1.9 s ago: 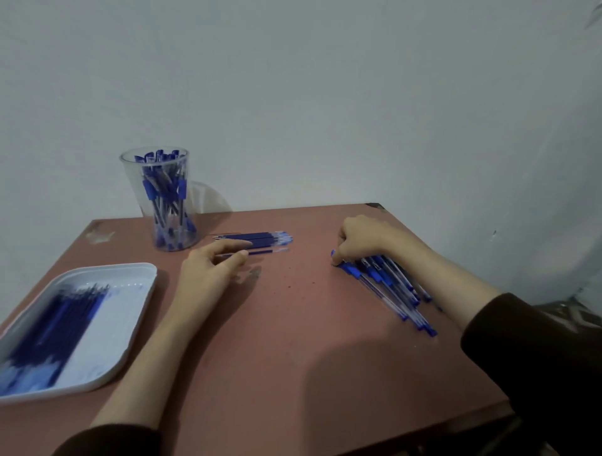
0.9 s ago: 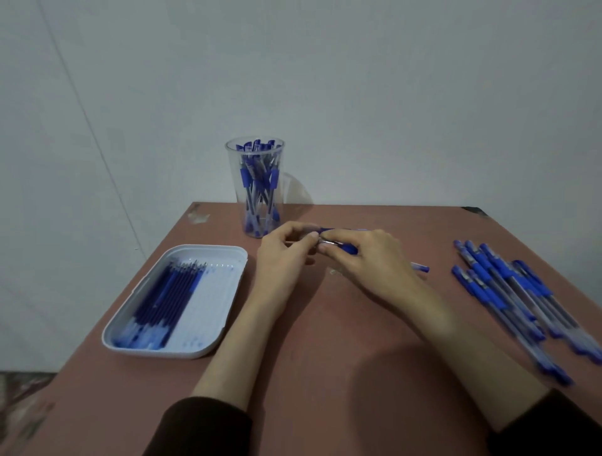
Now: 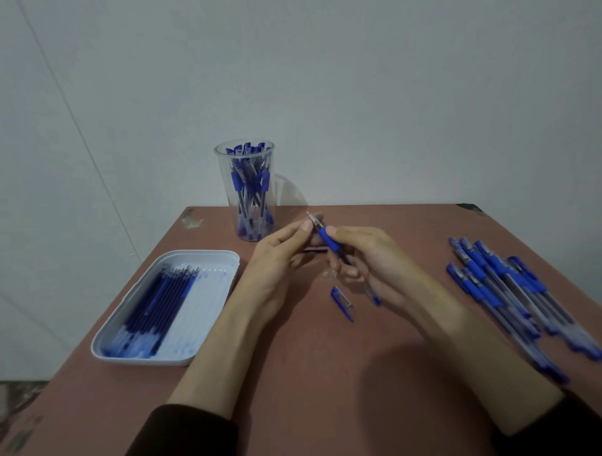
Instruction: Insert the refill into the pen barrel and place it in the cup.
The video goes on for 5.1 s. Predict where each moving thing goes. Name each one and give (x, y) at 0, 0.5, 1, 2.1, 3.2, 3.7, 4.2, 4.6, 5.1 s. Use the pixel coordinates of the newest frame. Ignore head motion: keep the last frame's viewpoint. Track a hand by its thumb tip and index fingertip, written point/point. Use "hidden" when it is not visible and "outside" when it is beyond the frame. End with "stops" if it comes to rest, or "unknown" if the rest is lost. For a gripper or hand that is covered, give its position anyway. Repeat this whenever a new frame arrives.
blue gel pen barrel: (345, 260) (338, 257) (344, 237) (366, 241) (359, 234) (359, 239) (353, 250) (352, 265) (352, 264)
silver cone pen tip: (313, 219) (304, 219) (319, 213) (323, 283) stops
blue ink refill: hidden hidden hidden (333, 226) (307, 228) (325, 246) (323, 249) (323, 249) hidden
left hand: (316, 221)/(330, 219) (308, 223)/(317, 218) (303, 220)/(301, 207) (329, 282)/(335, 253) (278, 215)/(280, 215) (265, 210)/(263, 205) (268, 214)/(266, 207) (236, 255)/(243, 248) (182, 295)/(175, 302)
right hand: (327, 229)/(309, 246) (319, 225)/(304, 246) (328, 223)/(322, 224) (342, 230)/(340, 232) (317, 226)/(308, 228) (331, 237)/(334, 247) (330, 250)/(318, 249) (332, 266)/(322, 261) (328, 266)/(323, 264)

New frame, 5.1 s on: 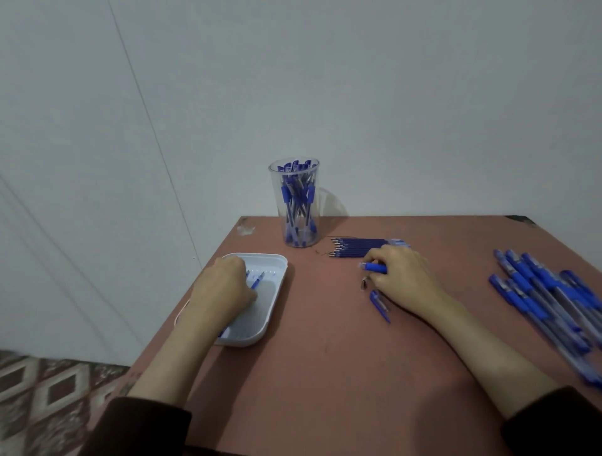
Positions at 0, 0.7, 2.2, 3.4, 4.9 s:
blue gel pen barrel: (391, 271) (406, 251) (413, 241) (382, 247) (400, 256)
silver cone pen tip: (364, 284) (364, 284) (366, 281) (351, 222) (375, 222)
blue ink refill: (240, 287) (332, 227) (407, 227) hidden hidden
left hand: (240, 290)/(235, 296) (328, 224)/(327, 214) (366, 279)/(374, 271) (352, 227)/(349, 219) (381, 258)/(376, 246)
right hand: (367, 272)/(363, 270) (383, 249)/(380, 250) (391, 225)/(385, 220) (356, 241)/(349, 237) (372, 238)/(368, 245)

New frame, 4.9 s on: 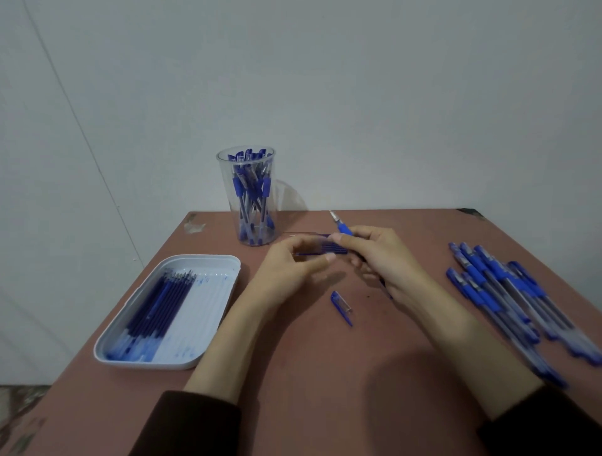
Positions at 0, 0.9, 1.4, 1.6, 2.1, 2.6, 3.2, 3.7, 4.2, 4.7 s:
blue gel pen barrel: (361, 253) (370, 243) (365, 250) (370, 256) (373, 260) (346, 229) (264, 138) (258, 194) (262, 200) hidden
clear pen cap with blue clip: (341, 307) (306, 245) (320, 249) (326, 250) (328, 252) (320, 210) (268, 88) (259, 159) (264, 162) hidden
silver cone pen tip: (335, 217) (326, 242) hidden hidden hidden hidden hidden hidden hidden hidden
left hand: (342, 257)/(336, 244) (306, 248)/(308, 238) (323, 253)/(325, 239) (332, 262)/(341, 242) (328, 264)/(343, 246) (291, 232)/(264, 199) (283, 221)/(247, 196) (285, 217)/(250, 195) (289, 223)/(252, 197) (319, 251)/(328, 243)
right hand: (333, 235)/(328, 243) (346, 239)/(337, 236) (321, 239)/(333, 261) (311, 244)/(335, 270) (318, 243)/(331, 262) (322, 218)/(324, 224) (260, 95)/(263, 101) (247, 140)/(260, 161) (268, 145)/(266, 150) (426, 249)/(430, 251)

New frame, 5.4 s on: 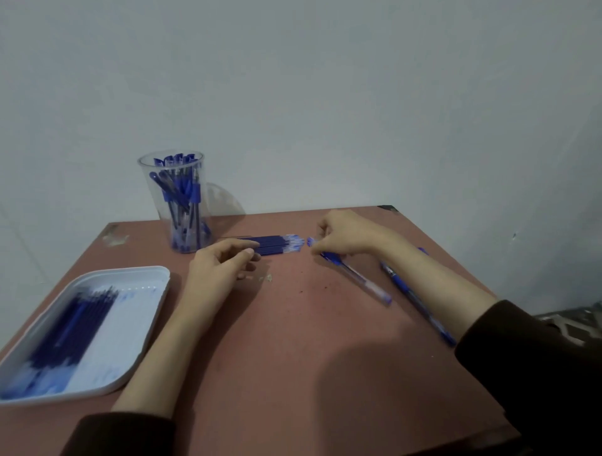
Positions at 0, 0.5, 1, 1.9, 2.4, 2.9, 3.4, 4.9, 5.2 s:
blue gel pen barrel: (351, 272) (289, 256) (300, 257) (290, 257) (270, 259) (284, 238) (285, 251) (296, 249) (315, 240)
clear pen cap with blue clip: (317, 246) (246, 252) (245, 251) (284, 298) stops
silver cone pen tip: hidden hidden (260, 250) (257, 223) (237, 228) (256, 222) (244, 240) (263, 280) (263, 280)
blue ink refill: hidden hidden hidden hidden hidden hidden hidden (274, 245) (257, 234)
left hand: (248, 252)/(258, 244) (243, 253)/(253, 239) (247, 250)/(255, 242) (258, 237)/(269, 231) (245, 232)/(255, 230) (244, 233)/(239, 214) (250, 238)/(250, 234) (258, 244)/(262, 239) (225, 229)/(228, 229)
right hand: (316, 251)/(329, 249) (249, 252)/(249, 256) (255, 248)/(250, 246) (268, 231)/(265, 246) (252, 238)/(241, 253) (263, 229)/(259, 238) (254, 248)/(255, 246) (262, 250)/(265, 248) (293, 242)/(288, 239)

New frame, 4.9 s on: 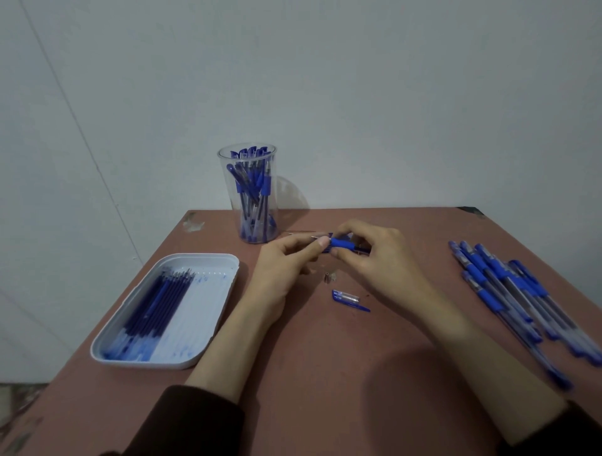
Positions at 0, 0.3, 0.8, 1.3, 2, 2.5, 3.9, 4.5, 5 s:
blue gel pen barrel: (367, 250) (388, 241) (378, 249) (359, 258) (356, 254) (356, 253) (351, 247) (360, 233) (364, 245)
blue ink refill: (342, 244) (326, 231) (320, 236) (320, 257) (317, 254) (317, 254) hidden hidden hidden
blue ink refill: hidden hidden hidden hidden hidden (175, 298) (271, 225) (329, 200) (358, 234)
left hand: (326, 241)/(329, 236) (293, 223)/(297, 223) (298, 227)/(302, 226) (283, 221)/(278, 209) (274, 228)/(278, 219) (177, 294)/(174, 293) (269, 220)/(269, 216) (319, 257)/(328, 239) (326, 280)/(335, 271)
right hand: (330, 247)/(333, 246) (362, 241)/(357, 238) (339, 242)/(326, 227) (326, 252)/(320, 250) (324, 247)/(322, 247) (325, 245)/(322, 250) (325, 238)/(317, 239) (339, 213)/(327, 217) (346, 209)/(331, 211)

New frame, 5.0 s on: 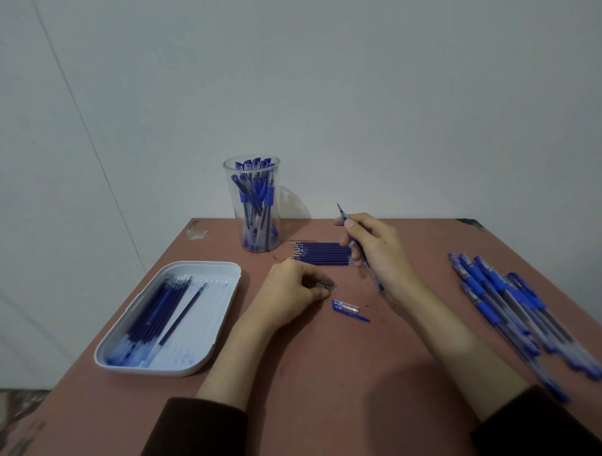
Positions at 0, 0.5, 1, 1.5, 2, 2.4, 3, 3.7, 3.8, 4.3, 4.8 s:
blue gel pen barrel: (364, 256) (352, 252) (346, 254) (338, 260) (337, 261) (341, 268) (341, 266) (366, 248) (370, 244) (364, 250) (363, 253)
clear pen cap with blue clip: (349, 309) (349, 309) (349, 309) (349, 309) (349, 309) (349, 309) (349, 309) (329, 280) (311, 261) (313, 259) (326, 249)
silver cone pen tip: (328, 290) (302, 238) (311, 239) (304, 229) (306, 228) (309, 226) (305, 232) (337, 226) (333, 237) (324, 256) hidden
blue ink refill: (358, 244) (324, 241) hidden hidden hidden hidden hidden hidden hidden hidden hidden
left hand: (327, 290)/(336, 280) (304, 240)/(305, 233) (312, 242)/(305, 224) (318, 226)/(310, 225) (310, 227)/(316, 227) (311, 229)/(324, 227) (317, 232)/(322, 234) (340, 279)/(335, 276) (323, 262)/(319, 258) (322, 260)/(322, 252) (336, 270)/(333, 242)
right hand: (347, 220)/(332, 222) (327, 245)/(319, 248) (321, 246)/(320, 245) (317, 235)/(311, 244) (318, 235)/(312, 243) (321, 237)/(316, 250) (317, 241)/(312, 249) (349, 240)/(342, 235) (351, 243)/(340, 240) (341, 256)/(327, 253) (318, 247)/(338, 267)

